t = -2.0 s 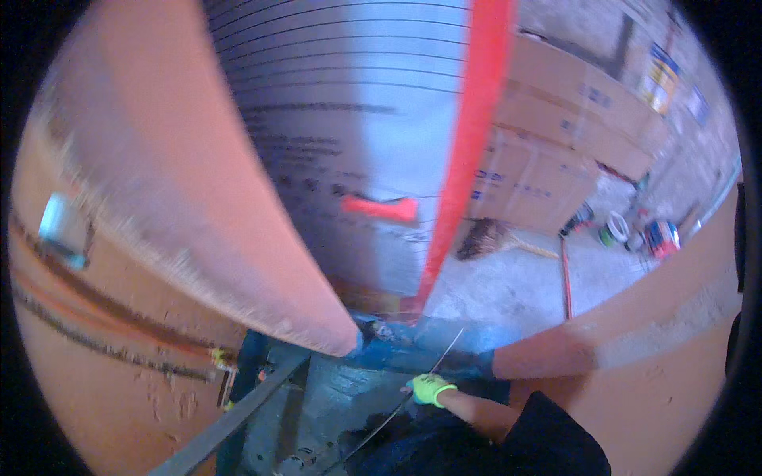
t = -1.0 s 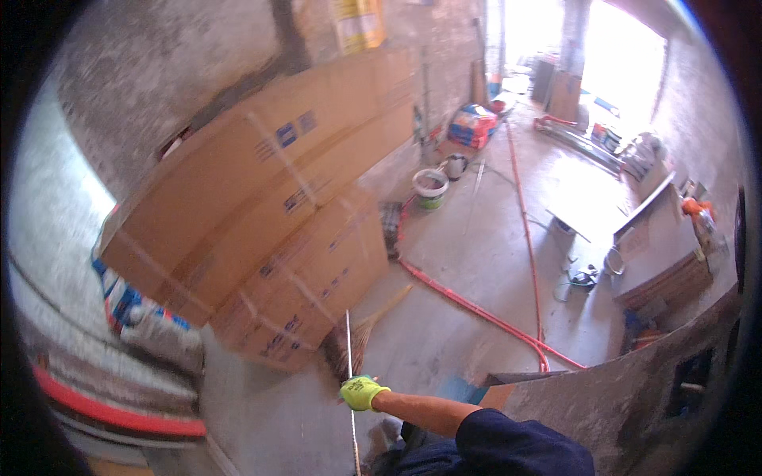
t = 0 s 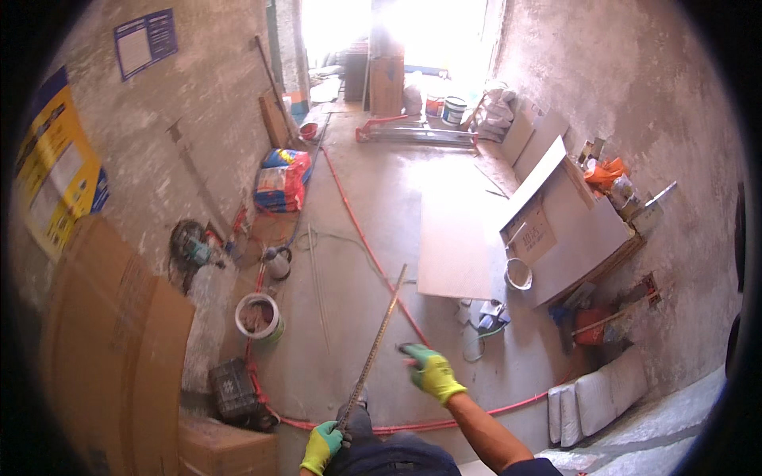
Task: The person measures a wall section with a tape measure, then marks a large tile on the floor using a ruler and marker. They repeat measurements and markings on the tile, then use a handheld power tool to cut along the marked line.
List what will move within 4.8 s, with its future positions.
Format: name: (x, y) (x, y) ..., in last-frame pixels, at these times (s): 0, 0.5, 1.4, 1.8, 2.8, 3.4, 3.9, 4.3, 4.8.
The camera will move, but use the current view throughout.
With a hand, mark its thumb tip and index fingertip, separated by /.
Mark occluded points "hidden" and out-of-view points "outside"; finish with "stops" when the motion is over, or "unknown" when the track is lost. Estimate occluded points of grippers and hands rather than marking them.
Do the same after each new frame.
long steel ruler: (369, 361) (433, 291) (480, 290) (413, 260) (417, 241) (419, 240) (421, 233) (404, 218) (403, 217)
red and white marker: (411, 363) (505, 315) (501, 322) (510, 316) (448, 234) (449, 234) (462, 235) (470, 210) (459, 206)
left hand: (340, 434)/(346, 427) (401, 342)/(406, 341) (443, 310)/(446, 311) (396, 271)/(400, 271) (402, 246)/(401, 249) (405, 245)/(405, 248) (400, 240)/(403, 243) (391, 220)/(393, 222) (391, 219)/(393, 222)
right hand: (411, 364)/(406, 352) (504, 310)/(505, 321) (499, 320)/(493, 325) (510, 313)/(503, 323) (445, 238)/(448, 225) (445, 239)/(450, 225) (459, 227)/(462, 221) (466, 206)/(465, 205) (455, 203)/(453, 204)

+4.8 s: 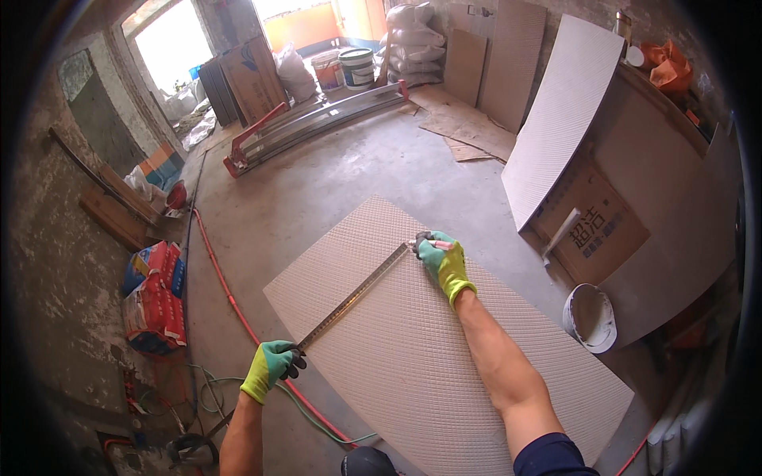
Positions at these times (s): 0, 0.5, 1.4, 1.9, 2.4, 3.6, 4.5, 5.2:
long steel ruler: (319, 331) (338, 346) (452, 443) (373, 422) (366, 404) (373, 409) (425, 447) (303, 324)
red and white marker: (433, 244) (451, 258) (578, 355) (447, 392) (448, 380) (446, 392) (502, 432) (425, 322)
left hand: (294, 353)/(301, 354) (310, 373)/(318, 371) (416, 468)/(421, 463) (364, 436)/(372, 432) (354, 416)/(361, 410) (362, 417)/(371, 410) (410, 459)/(419, 452) (289, 332)/(303, 332)
right hand: (422, 242)/(418, 245) (444, 257)/(438, 259) (568, 347)/(559, 349) (436, 385)/(433, 376) (435, 376)/(432, 365) (434, 388)/(429, 382) (485, 429)/(484, 424) (409, 320)/(404, 311)

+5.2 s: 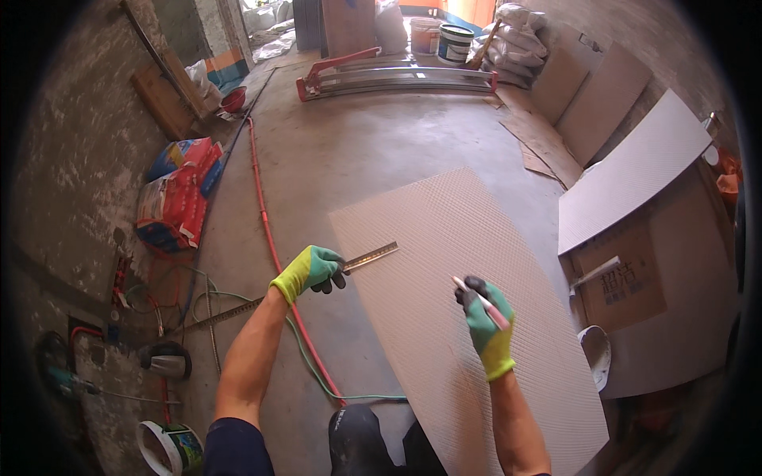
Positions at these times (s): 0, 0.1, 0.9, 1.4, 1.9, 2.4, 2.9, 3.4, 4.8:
long steel ruler: (350, 264) (348, 259) (278, 327) (320, 444) (379, 471) outside (333, 469) (332, 441) (322, 417)
red and white marker: (482, 302) (456, 274) (441, 291) (558, 377) (585, 407) outside outside (444, 372) (478, 328)
large beige tile with textured back: (464, 315) (464, 315) (464, 315) (464, 315) (481, 306) (456, 338) (457, 368) stops
left hand: (332, 267)/(346, 273) (330, 263)/(344, 268) (349, 294)/(361, 298) (398, 416)/(409, 411) outside/(369, 471) outside (324, 463)/(322, 453) (293, 461)/(300, 457) (298, 436)/(308, 425)
right hand: (468, 295)/(466, 284) (446, 271)/(443, 261) (435, 283)/(432, 277) (549, 377)/(552, 367) (585, 408)/(585, 406) outside/(486, 468) outside/(372, 466) (443, 370)/(430, 359) (476, 326)/(464, 316)

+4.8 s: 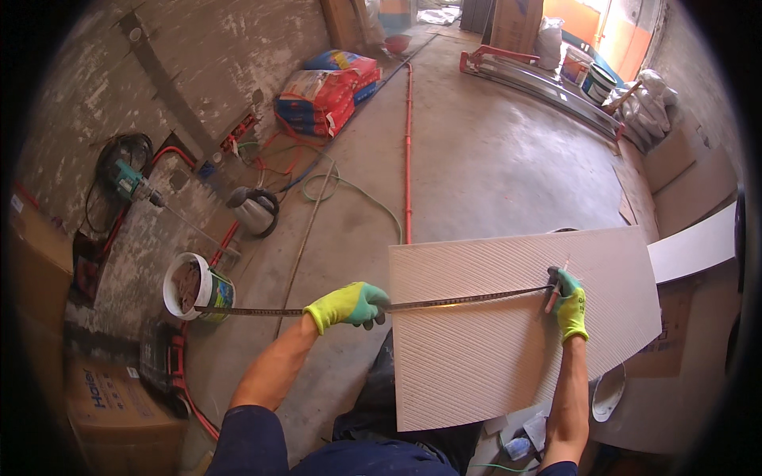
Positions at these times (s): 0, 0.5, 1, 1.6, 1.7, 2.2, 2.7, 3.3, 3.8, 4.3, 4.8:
long steel ruler: (405, 306) (406, 305) (430, 301) (431, 300) (433, 312) (444, 390) (451, 308) (462, 294) (484, 288) (495, 290) (494, 291)
red and white marker: (557, 289) (560, 286) (598, 296) (593, 290) (594, 299) (606, 374) (568, 361) (497, 295) (536, 293) stops
left hand: (376, 312)/(387, 308) (378, 310)/(389, 307) (367, 308)/(376, 308) (365, 308)/(374, 309) (365, 318)/(374, 319) (364, 390)/(371, 382) (380, 355)/(385, 359) (379, 299)/(388, 299) (364, 286)/(371, 287) stops
right hand: (557, 286)/(552, 274) (563, 278)/(558, 264) (596, 284)/(589, 279) (589, 278)/(582, 276) (591, 286)/(584, 285) (606, 363)/(600, 358) (562, 355)/(578, 339) (489, 303)/(494, 279) (533, 297)/(535, 281) (533, 296)/(538, 283) (530, 296)/(537, 288)

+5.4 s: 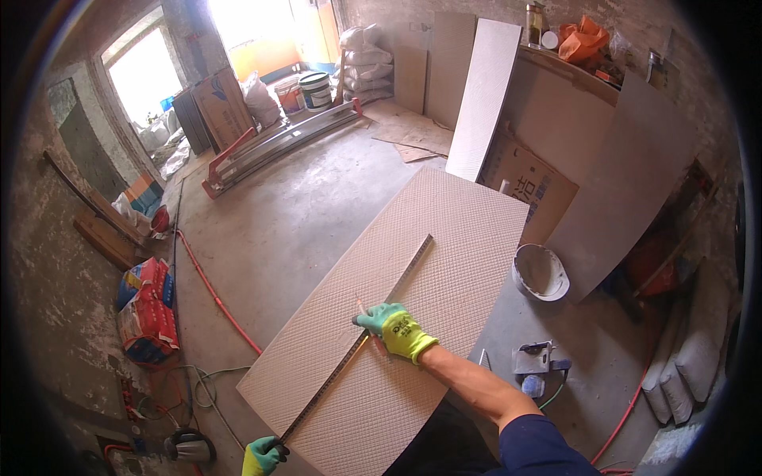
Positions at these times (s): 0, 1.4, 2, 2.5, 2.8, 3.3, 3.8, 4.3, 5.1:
long steel ruler: (345, 359) (348, 356) (349, 356) (349, 356) (349, 356) (350, 355) (350, 354) (350, 353) (338, 334)
red and white marker: (370, 326) (370, 326) (370, 325) (371, 326) (372, 325) (373, 325) (374, 324) (374, 322) (449, 220)
left hand: (279, 443)/(284, 439) (279, 440)/(284, 438) (278, 441)/(284, 438) (279, 440)/(284, 437) (278, 440)/(284, 438) (278, 440)/(285, 438) (280, 440)/(286, 437) (280, 439)/(286, 436) (264, 427)/(271, 425)
right hand: (372, 334)/(368, 327) (372, 336)/(365, 326) (371, 332)/(368, 327) (372, 335)/(369, 327) (370, 333)/(365, 322) (371, 330)/(366, 322) (374, 332)/(367, 321) (373, 333)/(366, 320) (438, 215)/(432, 216)

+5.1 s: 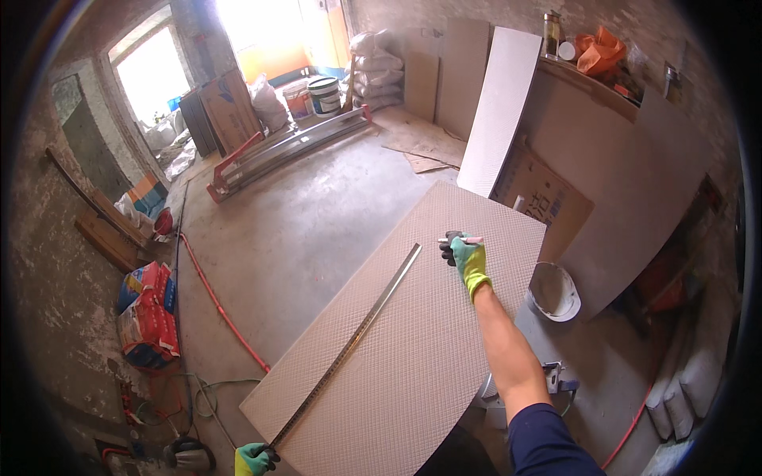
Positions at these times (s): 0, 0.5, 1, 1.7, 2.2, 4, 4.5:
long steel ruler: (343, 355) (348, 357) (394, 392) (282, 443) outside hidden hidden
red and white marker: (462, 240) (450, 240) (502, 263) hidden hidden hidden hidden
left hand: (266, 445)/(273, 443) (267, 446)/(274, 444) outside/(308, 473) outside outside unknown
right hand: (451, 235)/(444, 236) (439, 237)/(432, 242) (495, 257)/(489, 262) unknown

